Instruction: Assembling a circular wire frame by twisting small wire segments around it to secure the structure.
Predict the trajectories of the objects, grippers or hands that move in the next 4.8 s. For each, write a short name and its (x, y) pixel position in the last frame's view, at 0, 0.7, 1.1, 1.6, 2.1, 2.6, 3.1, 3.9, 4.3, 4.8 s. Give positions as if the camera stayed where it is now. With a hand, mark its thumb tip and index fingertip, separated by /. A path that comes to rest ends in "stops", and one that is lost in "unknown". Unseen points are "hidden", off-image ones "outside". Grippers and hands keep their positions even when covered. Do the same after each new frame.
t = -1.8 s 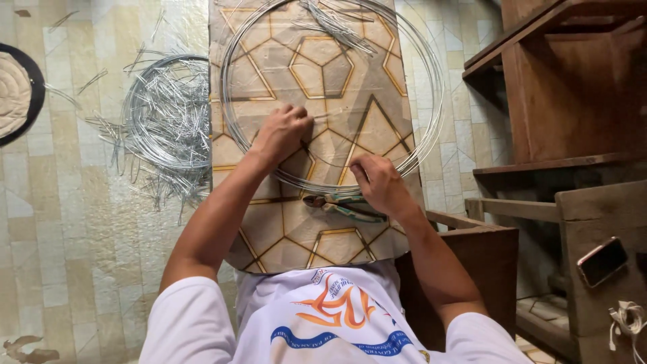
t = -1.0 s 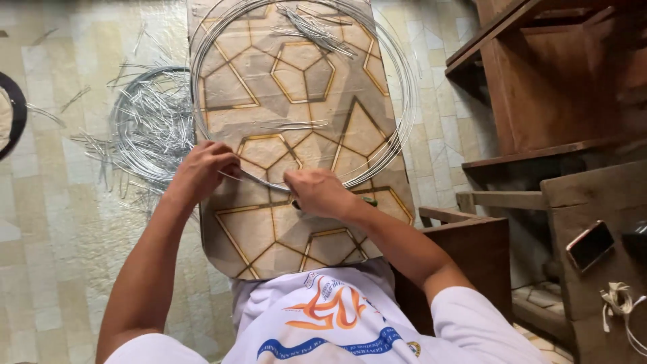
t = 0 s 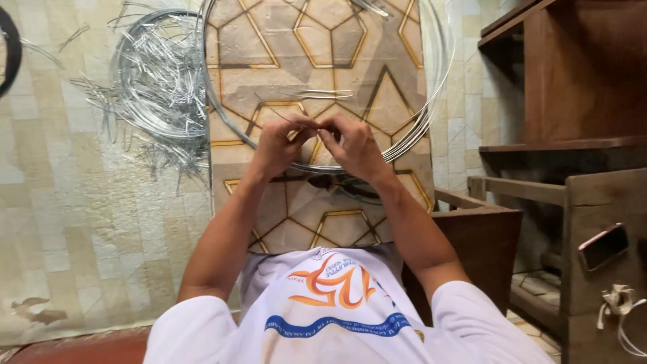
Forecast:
short silver wire segment: (287, 118) (284, 124) (283, 126) (284, 126) (287, 130) (293, 140) (312, 120) (310, 122) (322, 134) (327, 132)
left hand: (317, 132)/(320, 126) (318, 131)/(318, 131) (318, 133)/(318, 133) (319, 133)/(317, 132) (318, 135)/(318, 134) (319, 139)/(319, 138) (319, 139)/(318, 139) (322, 138)/(316, 141) (320, 145)/(315, 140) (322, 135)/(325, 132)
right hand: (318, 131)/(317, 127) (320, 134)/(318, 131) (321, 136)/(319, 133) (321, 137)/(318, 132) (321, 138)/(318, 137) (322, 141)/(318, 140) (324, 141)/(319, 140) (322, 143)/(320, 139) (322, 145)/(322, 144) (328, 139)/(326, 132)

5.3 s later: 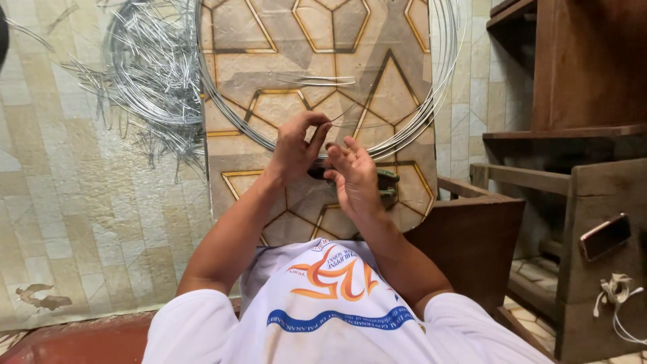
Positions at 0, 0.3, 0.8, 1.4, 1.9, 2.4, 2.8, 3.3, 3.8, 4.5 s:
short silver wire segment: (332, 121) (350, 131) (347, 129) (346, 130) (344, 132) (338, 132) (337, 132) (338, 133) (340, 130) (325, 119)
left hand: (329, 124)/(330, 122) (335, 133)/(337, 130) (335, 136)/(337, 134) (337, 135)/(335, 135) (333, 136)/(336, 134) (326, 132)/(332, 130) (330, 133)/(334, 134) (331, 132)/(334, 134) (336, 135)/(337, 131) (318, 115)/(319, 113)
right hand: (332, 147)/(345, 139) (331, 127)/(357, 123) (338, 127)/(355, 124) (345, 125)/(354, 126) (343, 126)/(352, 128) (345, 124)/(351, 128) (345, 125)/(351, 128) (345, 125)/(351, 128) (345, 122)/(348, 126) (320, 121)/(321, 102)

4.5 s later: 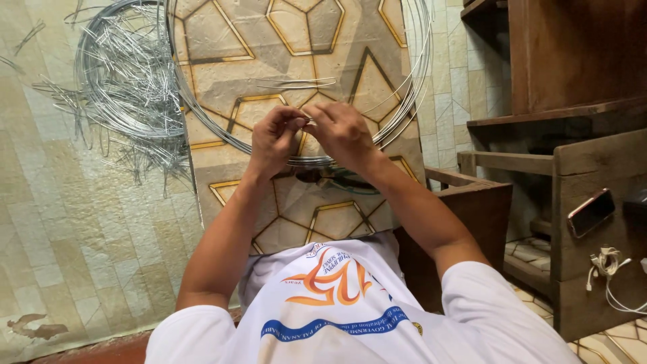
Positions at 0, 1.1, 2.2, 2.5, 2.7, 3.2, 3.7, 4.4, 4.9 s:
large silver wire hoop: (299, 40) (301, 22) (300, 12) (305, 9) (306, 12) (305, 7) (306, 1) (303, 12) (303, 17)
left hand: (301, 119)/(302, 117) (307, 123)/(308, 120) (309, 131)/(311, 127) (306, 130)/(309, 123) (298, 125)/(305, 120) (302, 119)/(302, 113) (301, 116)/(304, 111) (296, 117)/(301, 113) (296, 116)/(298, 115)
right hand: (303, 125)/(302, 106) (314, 121)/(315, 135) (312, 130)/(321, 139) (311, 126)/(315, 136) (311, 123)/(309, 129) (310, 122)/(308, 118) (315, 120)/(314, 119) (316, 120)/(316, 119) (316, 119)/(322, 119)

